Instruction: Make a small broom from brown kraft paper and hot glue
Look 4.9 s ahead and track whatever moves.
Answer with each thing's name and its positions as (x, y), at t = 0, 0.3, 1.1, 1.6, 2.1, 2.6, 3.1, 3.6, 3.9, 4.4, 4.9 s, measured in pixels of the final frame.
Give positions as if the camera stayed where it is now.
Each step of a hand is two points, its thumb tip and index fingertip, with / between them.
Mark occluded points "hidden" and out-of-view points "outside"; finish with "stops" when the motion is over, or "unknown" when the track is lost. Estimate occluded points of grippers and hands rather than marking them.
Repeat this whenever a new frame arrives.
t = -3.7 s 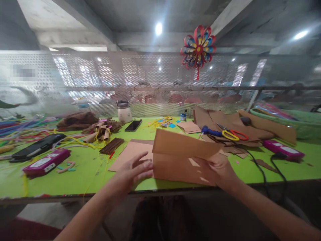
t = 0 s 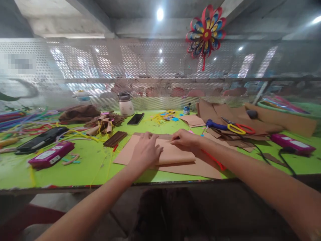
red and black utility knife: (214, 161) (214, 161) (214, 161) (214, 161) (214, 161) (214, 161) (214, 161) (214, 161) (214, 161) (208, 149) (204, 145)
left hand: (162, 147)/(160, 138) (183, 167)/(178, 167) (185, 173)/(180, 170) (184, 173)/(181, 171) (184, 174)/(179, 172) (180, 175)/(179, 173) (169, 176)/(172, 168) (157, 177)/(160, 174) (158, 176)/(157, 175) (177, 161)/(175, 163) (179, 147)/(172, 146)
right hand: (172, 144)/(172, 146) (172, 143)/(173, 146) (174, 143)/(174, 144) (174, 144)/(174, 144) (177, 145)/(175, 144) (183, 177)/(179, 167) (186, 179)/(184, 167) (190, 179)/(189, 168) (193, 179)/(191, 169) (206, 161)/(201, 155) (205, 148)/(206, 150)

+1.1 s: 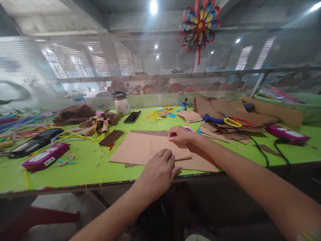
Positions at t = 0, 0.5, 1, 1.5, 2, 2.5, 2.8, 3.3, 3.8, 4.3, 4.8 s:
red and black utility knife: (212, 158) (212, 158) (212, 158) (212, 158) (212, 158) (212, 158) (212, 158) (201, 144) (199, 139) (206, 140) (211, 154)
left hand: (180, 168)/(176, 166) (179, 168)/(177, 167) (179, 169)/(175, 167) (175, 170)/(174, 169) (165, 172)/(168, 164) (152, 173)/(155, 171) (153, 172)/(153, 171) (172, 157)/(171, 159) (175, 143)/(168, 143) (174, 140)/(169, 137) (173, 140)/(169, 138)
right hand: (170, 140)/(171, 140) (170, 140)/(171, 140) (172, 141)/(170, 140) (178, 173)/(174, 163) (182, 174)/(180, 163) (185, 174)/(184, 163) (189, 173)/(187, 164) (201, 156)/(196, 150) (201, 142)/(202, 145) (210, 145)/(206, 142) (214, 156)/(207, 154)

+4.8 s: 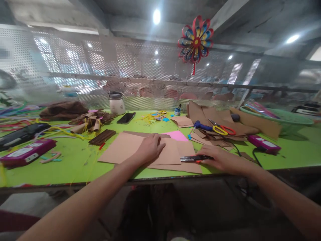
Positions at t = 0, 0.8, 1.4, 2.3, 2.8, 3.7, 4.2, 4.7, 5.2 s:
creased kraft paper sheet: (164, 152) (170, 154) stops
red and black utility knife: (197, 159) (197, 163) (195, 164) (196, 165) (196, 171) (209, 167) (202, 169) (188, 173) (187, 172)
left hand: (164, 144)/(160, 142) (166, 148)/(166, 146) (165, 147)/(167, 144) (167, 149)/(163, 149) (167, 149)/(166, 148) (166, 148)/(163, 148) (165, 147)/(162, 148) (165, 148)/(162, 149) (166, 154)/(162, 150)
right hand: (200, 161)/(194, 159) (200, 165)/(191, 162) (200, 168)/(192, 165) (198, 169)/(190, 163) (204, 177)/(192, 171) (214, 173)/(206, 169) (205, 174)/(197, 169) (192, 178)/(182, 173) (192, 177)/(184, 174)

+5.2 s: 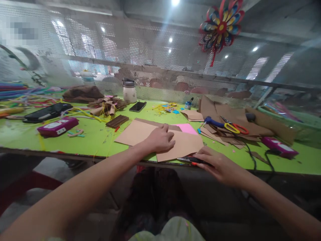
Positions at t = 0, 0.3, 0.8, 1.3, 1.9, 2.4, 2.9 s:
creased kraft paper sheet: (179, 144) (179, 145) (179, 145) (179, 145) (179, 144) (178, 147) (171, 149)
red and black utility knife: (195, 160) (194, 160) (194, 160) (191, 162) (189, 164) (201, 145) (196, 135)
left hand: (175, 142)/(171, 138) (175, 142)/(171, 140) (175, 142)/(171, 140) (175, 141)/(170, 139) (175, 141)/(171, 139) (175, 141)/(169, 140) (174, 134)/(170, 135)
right hand: (200, 164)/(191, 161) (199, 164)/(190, 159) (200, 165)/(191, 162) (196, 167)/(189, 165) (193, 168)/(185, 166) (205, 150)/(198, 147) (199, 136)/(198, 132)

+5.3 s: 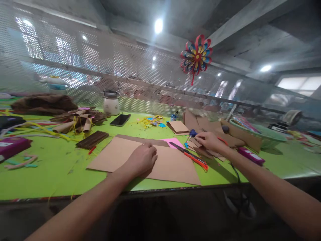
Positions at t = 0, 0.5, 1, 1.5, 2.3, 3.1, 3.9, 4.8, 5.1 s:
large kraft paper sheet: (149, 161) (151, 162) (152, 161) (164, 162) (162, 134) (168, 170) (165, 160) stops
red and black utility knife: (191, 156) (187, 150) (182, 150) (194, 152) stops
left hand: (158, 154)/(156, 157) (148, 155)/(145, 154) (147, 156)/(147, 151) unknown

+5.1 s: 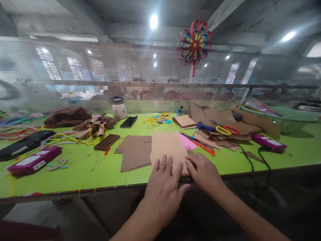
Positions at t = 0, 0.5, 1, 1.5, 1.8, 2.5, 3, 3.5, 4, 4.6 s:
right hand: (188, 160)/(185, 161) (187, 159)/(184, 161) (186, 160)/(184, 160) (186, 159)/(184, 158) (186, 157)/(183, 157) (186, 157)/(184, 157) (186, 157)/(183, 156) (190, 154)/(185, 152) (189, 159)/(183, 159) (191, 158)/(187, 160)

